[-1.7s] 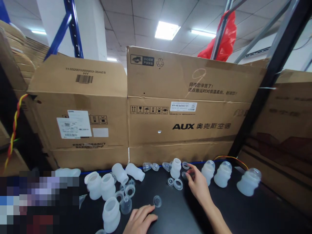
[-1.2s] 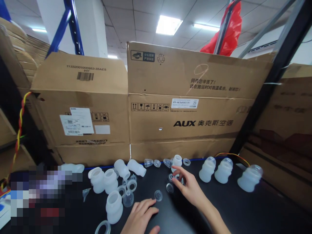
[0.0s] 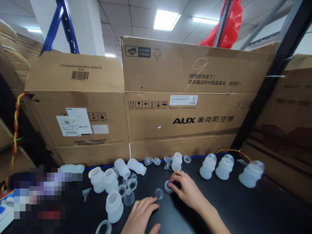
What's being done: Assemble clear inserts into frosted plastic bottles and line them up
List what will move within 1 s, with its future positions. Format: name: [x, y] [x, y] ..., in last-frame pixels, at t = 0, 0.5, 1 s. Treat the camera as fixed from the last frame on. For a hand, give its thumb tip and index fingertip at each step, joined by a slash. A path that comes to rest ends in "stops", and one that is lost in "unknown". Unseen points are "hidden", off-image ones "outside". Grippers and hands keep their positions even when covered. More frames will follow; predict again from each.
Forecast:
translucent screw ring: [169, 187] [155, 208] [157, 207]
clear silicone nipple insert: [168, 188] [160, 207] [151, 207]
left hand: [153, 226]/[159, 207] [159, 213]/[158, 202] [159, 216]/[160, 203]
right hand: [170, 183]/[169, 185] [157, 200]/[159, 204] [160, 195]/[160, 201]

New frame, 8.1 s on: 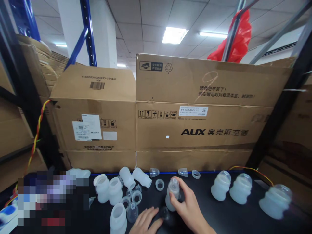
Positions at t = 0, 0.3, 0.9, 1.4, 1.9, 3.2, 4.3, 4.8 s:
frosted plastic bottle: [172, 198] [174, 203] [197, 181] [201, 182] stops
translucent screw ring: [174, 188] [176, 192] [199, 175] [202, 175] stops
clear dome cap: [174, 183] [176, 188] [199, 171] [203, 172] stops
translucent screw ring: [160, 185] [160, 185] [160, 185] [160, 185] [160, 185] [180, 182] [172, 206] [170, 214]
left hand: outside/[164, 221] outside/[162, 219] outside/[162, 218] outside/[163, 220] outside/[163, 222] outside/[165, 221] outside/[164, 221] outside/[164, 214]
right hand: [172, 193]/[171, 182] [171, 197]/[175, 200] [194, 176]/[200, 171] [171, 197]/[169, 185] [158, 199]/[155, 199] [173, 192]/[170, 182] [165, 198]/[161, 201] [165, 208]/[163, 211]

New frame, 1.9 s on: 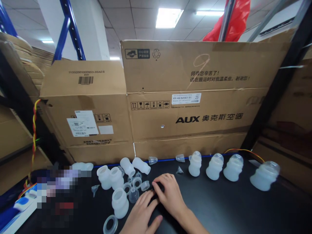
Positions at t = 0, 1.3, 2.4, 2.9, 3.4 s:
translucent screw ring: [145, 186] [172, 164] [163, 190] [162, 193] [156, 198]
clear silicone nipple insert: [163, 193] [163, 193] [163, 193] [162, 193] [156, 197]
left hand: [158, 219]/[162, 201] [158, 219]/[163, 200] [158, 220]/[163, 201] [156, 219]/[161, 194] [157, 203]/[151, 187]
right hand: [155, 183]/[154, 183] [170, 176]/[167, 168] [161, 181]/[159, 185] [162, 189]/[161, 192] [158, 189]/[159, 194]

